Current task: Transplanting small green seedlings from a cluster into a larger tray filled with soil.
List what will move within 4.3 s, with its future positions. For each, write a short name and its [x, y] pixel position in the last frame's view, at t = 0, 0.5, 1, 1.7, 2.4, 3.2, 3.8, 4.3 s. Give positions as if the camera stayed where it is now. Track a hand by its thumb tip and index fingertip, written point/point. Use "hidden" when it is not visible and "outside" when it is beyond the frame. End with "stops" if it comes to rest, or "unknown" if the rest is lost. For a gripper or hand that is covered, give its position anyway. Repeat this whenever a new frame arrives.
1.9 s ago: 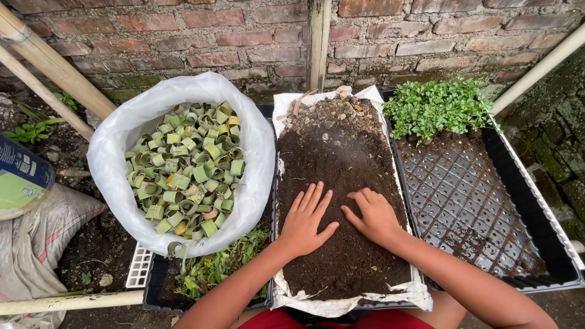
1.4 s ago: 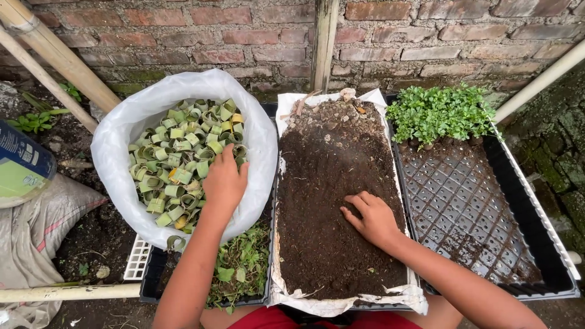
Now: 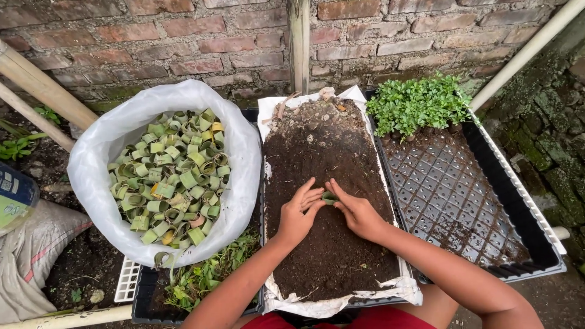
small green rolled-leaf pot: [329, 198] [327, 200] [327, 200] [322, 208] [323, 211] [323, 214] [321, 205] [318, 210]
left hand: [321, 202]/[312, 176] [319, 201]/[308, 176] [317, 203]/[313, 179] [329, 214]/[318, 184] [332, 227]/[327, 200] [325, 223]/[327, 203] [324, 211]/[321, 197] [322, 215]/[319, 201]
right hand: [334, 204]/[330, 178] [333, 212]/[330, 180] [331, 207]/[332, 178] [348, 215]/[343, 203] [339, 207]/[323, 195] [333, 204]/[324, 200] [349, 214]/[343, 206] [338, 203]/[321, 186]

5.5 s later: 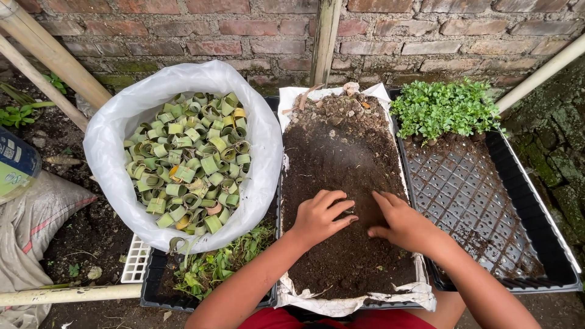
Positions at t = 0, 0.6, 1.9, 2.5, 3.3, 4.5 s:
left hand: [353, 214]/[352, 202] [351, 213]/[351, 205] [347, 215]/[348, 187] [346, 220]/[348, 191] [267, 247]/[274, 220] [228, 248]/[219, 233]
right hand: [367, 232]/[374, 194] [367, 213]/[364, 209] [367, 212]/[354, 208] [383, 198]/[362, 192] [388, 218]/[386, 201] [266, 262]/[261, 248]

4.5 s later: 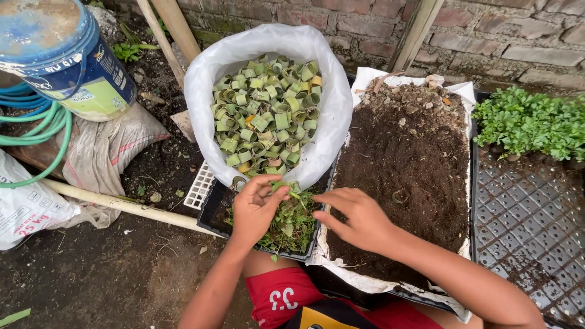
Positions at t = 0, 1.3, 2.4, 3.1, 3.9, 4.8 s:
small green seedling: [292, 191] [356, 177] [406, 174] [399, 175] [399, 181] [388, 175]
left hand: [284, 192]/[279, 178] [327, 220]/[332, 205] [406, 181]/[411, 167] [399, 183]/[402, 169] [397, 186]/[402, 171] [388, 183]/[390, 169]
right hand: [316, 212]/[312, 201] [377, 190]/[376, 184] [401, 200]/[409, 198] [411, 216]/[411, 194] [417, 212]/[411, 200] [412, 198]/[407, 183]

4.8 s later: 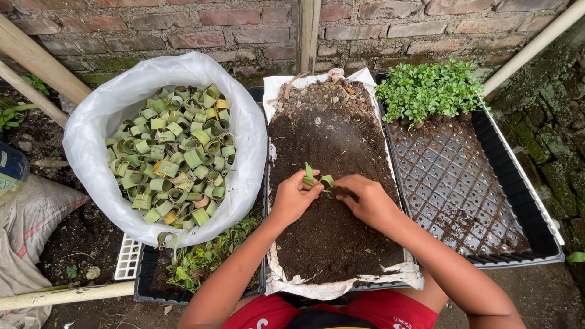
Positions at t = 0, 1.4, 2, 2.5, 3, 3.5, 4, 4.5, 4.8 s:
small green rolled-leaf pot: [329, 192] [323, 186] [324, 195] [324, 195] [328, 193] [323, 188] [338, 204] [343, 205] [336, 199]
small green seedling: [316, 179] [316, 172] [318, 174] [319, 180] [320, 171] [321, 171] [345, 228] [349, 233] [344, 226]
left hand: [319, 187]/[317, 172] [317, 182]/[314, 172] [329, 190]/[329, 179] [330, 194]/[329, 182] [324, 184]/[328, 180] [332, 192]/[328, 182] [337, 215]/[339, 184] [336, 211]/[337, 175] [330, 201]/[326, 171]
right hand: [342, 195]/[334, 183] [330, 203]/[331, 183] [325, 202]/[330, 180] [345, 215]/[341, 201] [344, 190]/[335, 182] [349, 198]/[342, 170] [362, 216]/[350, 208] [353, 185]/[340, 177] [351, 188]/[335, 175]

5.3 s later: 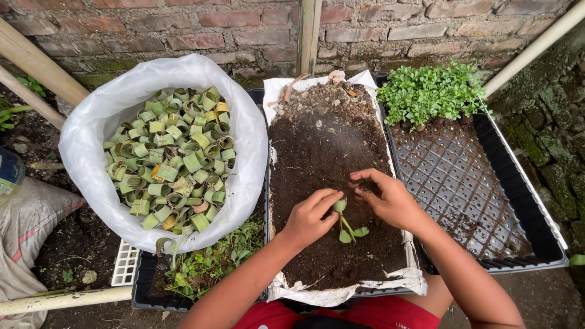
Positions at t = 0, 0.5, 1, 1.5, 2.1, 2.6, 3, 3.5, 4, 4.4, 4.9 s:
small green rolled-leaf pot: [340, 205] [337, 202] [323, 195] [320, 192] [324, 195] [325, 194] [323, 194] [321, 193] [322, 190] [326, 194] [322, 190]
small green seedling: [348, 229] [348, 226] [321, 184] [316, 174] [317, 174] [319, 177] [316, 178] [312, 173] [313, 170] [315, 176] [310, 170]
left hand: [335, 207]/[344, 192] [334, 207]/[340, 191] [328, 194]/[325, 182] [323, 190]/[328, 181] [323, 189]/[329, 180] [330, 197]/[331, 185] [326, 194]/[325, 181] [328, 194]/[327, 183] [325, 191]/[327, 179] [329, 197]/[328, 182] [317, 187]/[326, 180]
right hand: [362, 188]/[354, 177] [374, 224]/[369, 214] [353, 254]/[347, 256] [337, 276]/[332, 266] [336, 203]/[329, 190] [331, 201]/[333, 174] [329, 202]/[331, 176] [335, 231]/[336, 191] [353, 253]/[341, 245] [367, 239]/[354, 235] [355, 271]/[347, 267]

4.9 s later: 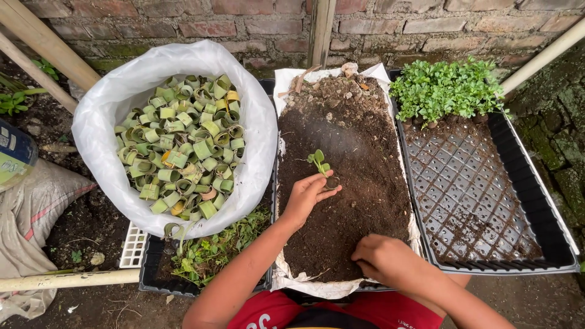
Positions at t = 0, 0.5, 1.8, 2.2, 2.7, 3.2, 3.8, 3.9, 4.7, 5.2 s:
small green seedling: [319, 163] [325, 165] [313, 170] [344, 199] [354, 211] [349, 210] [347, 212] stops
left hand: [325, 180]/[334, 173] [326, 180]/[333, 173] [330, 183]/[326, 168] [332, 189]/[323, 169] [332, 192]/[328, 175] [332, 193]/[326, 174] [332, 191]/[336, 174] [331, 191]/[336, 174] [332, 191]/[336, 175] [337, 194]/[343, 183]
right hand: [360, 265]/[352, 261] [339, 190]/[334, 184] [352, 182]/[344, 172] [343, 184]/[342, 173] [350, 177]/[352, 174] [358, 171]/[355, 163] [384, 135]/[382, 129] [381, 142]/[379, 137] [345, 185]/[332, 170] [347, 186]/[338, 162]

